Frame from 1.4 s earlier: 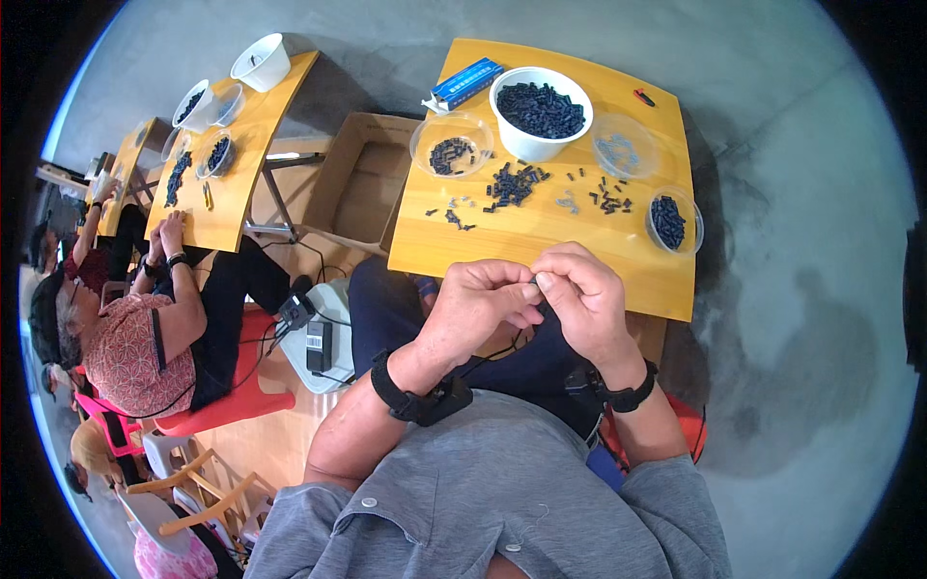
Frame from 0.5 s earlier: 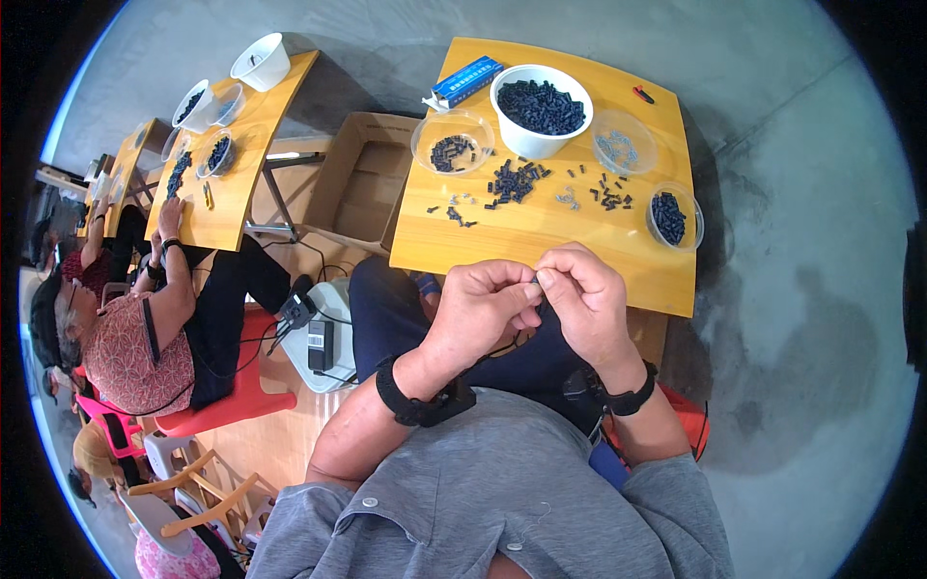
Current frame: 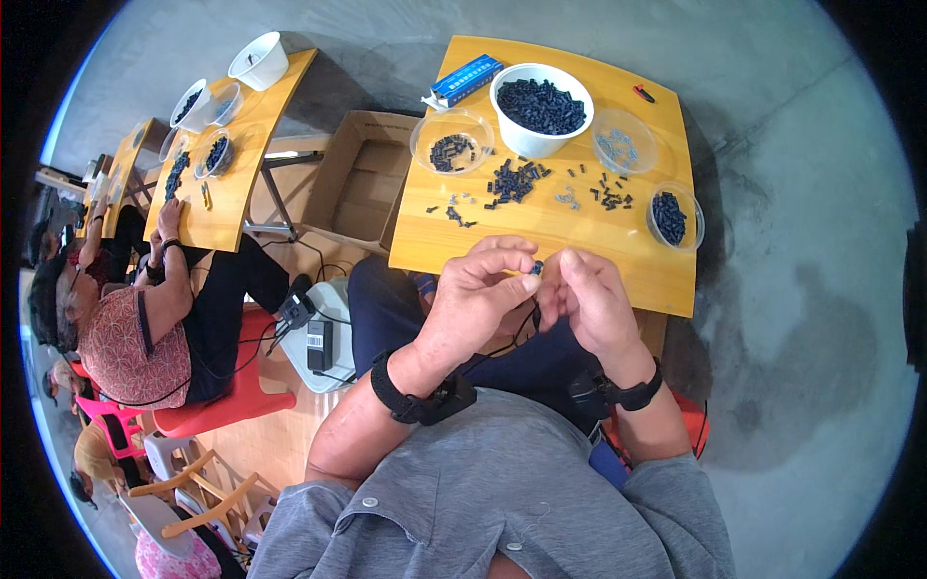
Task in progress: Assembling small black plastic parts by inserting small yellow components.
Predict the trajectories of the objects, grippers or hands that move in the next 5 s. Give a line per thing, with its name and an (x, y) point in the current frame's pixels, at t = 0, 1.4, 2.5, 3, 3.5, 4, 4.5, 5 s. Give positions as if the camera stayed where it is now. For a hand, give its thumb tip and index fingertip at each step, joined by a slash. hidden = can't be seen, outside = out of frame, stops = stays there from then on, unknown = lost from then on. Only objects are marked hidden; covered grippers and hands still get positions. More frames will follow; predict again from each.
small black plastic housing: (536, 269) (548, 294) hidden hidden hidden hidden hidden hidden
left hand: (528, 278)/(533, 275) (548, 307)/(561, 279) (488, 272)/(489, 269) (488, 270)/(488, 266) (491, 268)/(493, 263) (506, 243)/(505, 230) (515, 262)/(514, 252) (505, 278)/(507, 281)
right hand: (575, 249)/(550, 288) (560, 278)/(553, 307) (524, 207)/(524, 201) (504, 208)/(503, 201) (519, 214)/(524, 215) (528, 229)/(520, 226) (526, 256)/(521, 259) (514, 272)/(512, 279)

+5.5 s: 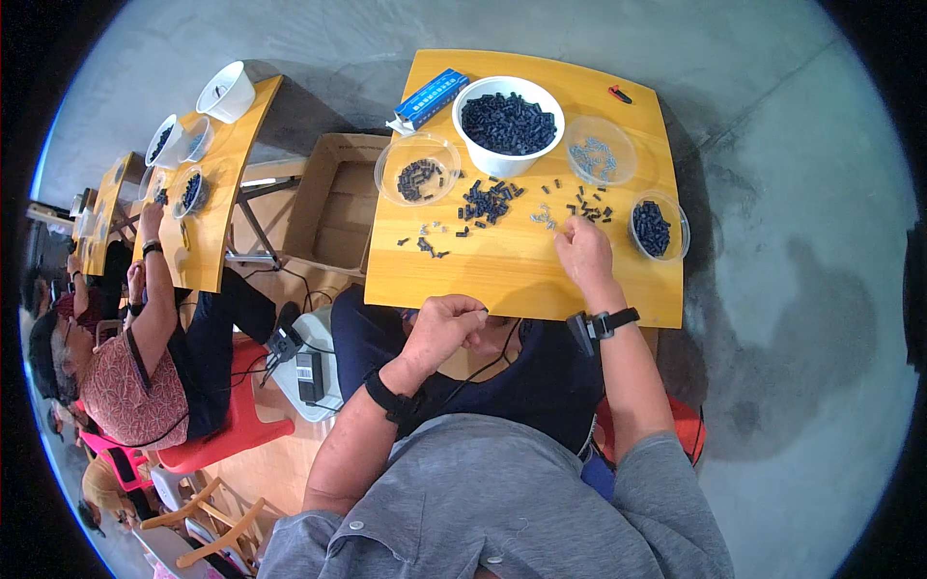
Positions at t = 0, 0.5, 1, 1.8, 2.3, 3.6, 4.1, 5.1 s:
small black plastic housing: hidden hidden hidden hidden (490, 290) (495, 314) (496, 316) (496, 305)
left hand: (483, 315)/(486, 316) (483, 316)/(485, 319) (482, 315)/(484, 315) (484, 310)/(485, 310) (483, 298)/(490, 292) (487, 324)/(497, 311) (490, 326)/(498, 317) (491, 311)/(501, 305)
right hand: (560, 235)/(568, 234) (562, 232)/(565, 231) (563, 234)/(562, 228) (555, 233)/(561, 230) (562, 239)/(561, 241) (522, 305)/(513, 302) (512, 310)/(503, 307) (505, 312)/(506, 305)

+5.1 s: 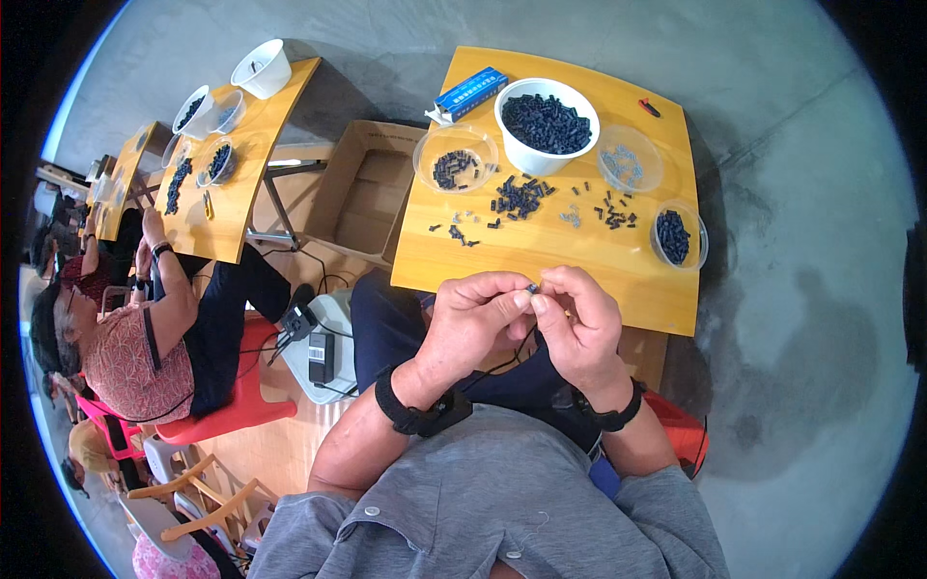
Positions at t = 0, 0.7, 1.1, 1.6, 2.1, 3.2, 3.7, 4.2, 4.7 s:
small black plastic housing: (532, 289) (526, 292) (510, 311) (499, 319) (489, 305) (516, 304) (517, 303) (517, 296) (520, 291)
left hand: (526, 295)/(535, 291) (520, 299)/(530, 290) (507, 312)/(516, 310) (495, 323)/(501, 324) (482, 310)/(489, 311) (508, 313)/(516, 305) (511, 311)/(520, 305) (512, 305)/(519, 300) (514, 303)/(523, 302)
right hand: (540, 297)/(542, 290) (535, 299)/(537, 295) (517, 315)/(516, 314) (520, 234)/(518, 229) (503, 224)/(505, 216) (546, 300)/(537, 288) (536, 304)/(529, 289) (536, 291)/(532, 285) (528, 287)/(520, 284)

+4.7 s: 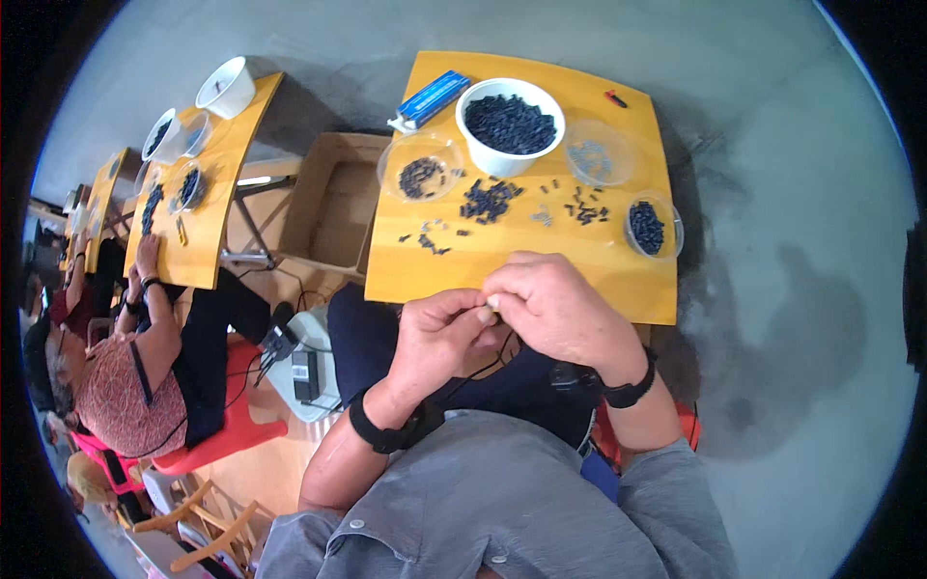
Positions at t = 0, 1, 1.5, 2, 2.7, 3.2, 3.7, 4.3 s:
small black plastic housing: (493, 299) (498, 289) (498, 298) (507, 288) (516, 321) hidden hidden hidden
small black plastic plug: (497, 295) (504, 283) (508, 282) (511, 282) hidden hidden hidden hidden
left hand: (489, 311)/(498, 309) (497, 297)/(505, 294) (498, 299)/(509, 301) (503, 301)/(512, 296) (515, 329)/(528, 326) (510, 342)/(525, 330) (472, 290)/(474, 281) (462, 251)/(461, 245)
right hand: (502, 295)/(493, 292) (514, 288)/(511, 279) (512, 297)/(506, 290) (536, 272)/(526, 291) (517, 292)/(504, 348) (515, 312)/(505, 342) (649, 219)/(659, 227) (564, 227)/(566, 228)

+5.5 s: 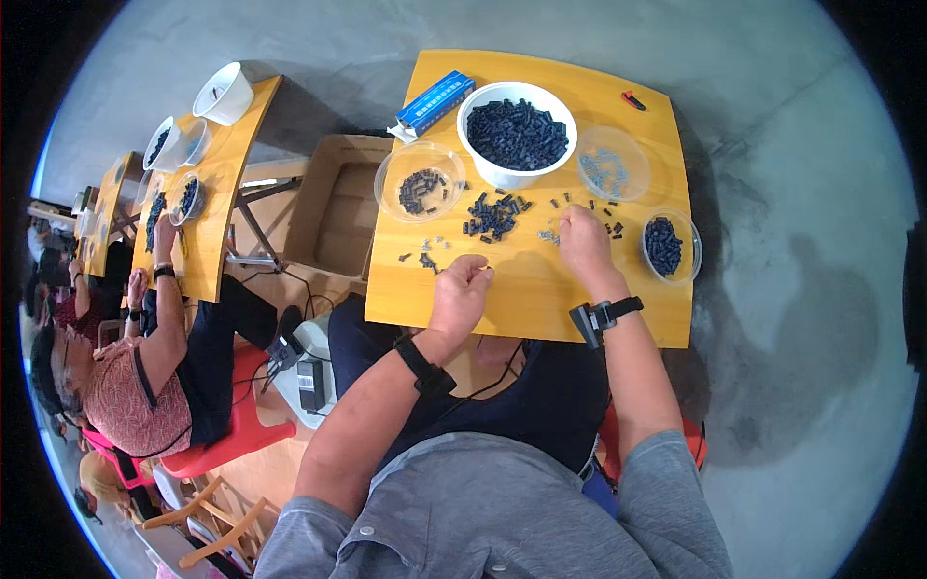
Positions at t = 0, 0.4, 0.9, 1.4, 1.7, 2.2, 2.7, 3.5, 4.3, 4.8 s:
small black plastic housing: (488, 269) (491, 273) (495, 279) (500, 287) (507, 312) (489, 315) (491, 324) (493, 340) (502, 336) (508, 333)
left hand: (487, 271)/(485, 265) (485, 288)/(486, 282) (492, 289)/(493, 285) (502, 296)/(504, 286) (505, 320)/(509, 310) (491, 318)/(490, 311) (498, 340)/(496, 330) (487, 343)/(493, 343) (497, 339)/(505, 344) (498, 333)/(508, 341)
right hand: (562, 220)/(564, 220) (574, 221)/(572, 218) (566, 222)/(567, 223) (568, 236)/(562, 235) (540, 295)/(532, 292) (518, 320)/(510, 323) (510, 327)/(505, 331) (513, 334)/(501, 335) (513, 337)/(508, 333) (519, 339)/(517, 335)

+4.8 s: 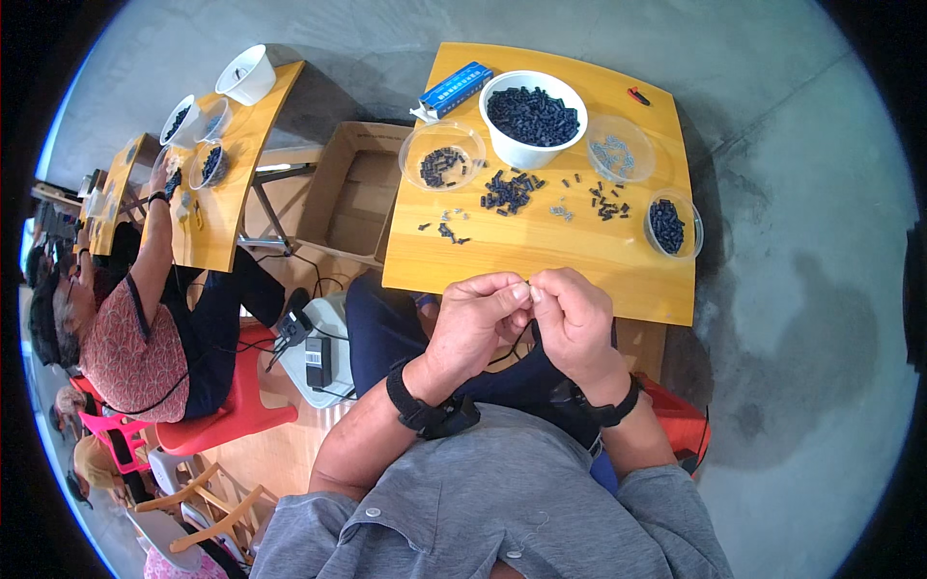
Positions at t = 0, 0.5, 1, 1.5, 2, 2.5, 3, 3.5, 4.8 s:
small black plastic housing: (529, 285) (527, 290) (526, 295) (525, 300) (527, 306) hidden hidden hidden (509, 294)
small black plastic plug: hidden hidden hidden hidden hidden hidden hidden (509, 214) (523, 283)
left hand: (518, 287)/(528, 295) (519, 293)/(527, 301) (522, 304)/(534, 305) (516, 306)/(527, 305) (521, 312)/(528, 313) (510, 329)/(513, 331) (492, 318)/(495, 322) (491, 311)/(493, 315) (503, 303)/(509, 293)
right hand: (539, 290)/(537, 285) (539, 299)/(532, 291) (538, 306)/(532, 301) (538, 304)/(538, 299) (537, 310)/(538, 309) (526, 323)/(522, 323) (526, 220)/(522, 210) (519, 220)/(516, 206) (537, 283)/(530, 277)

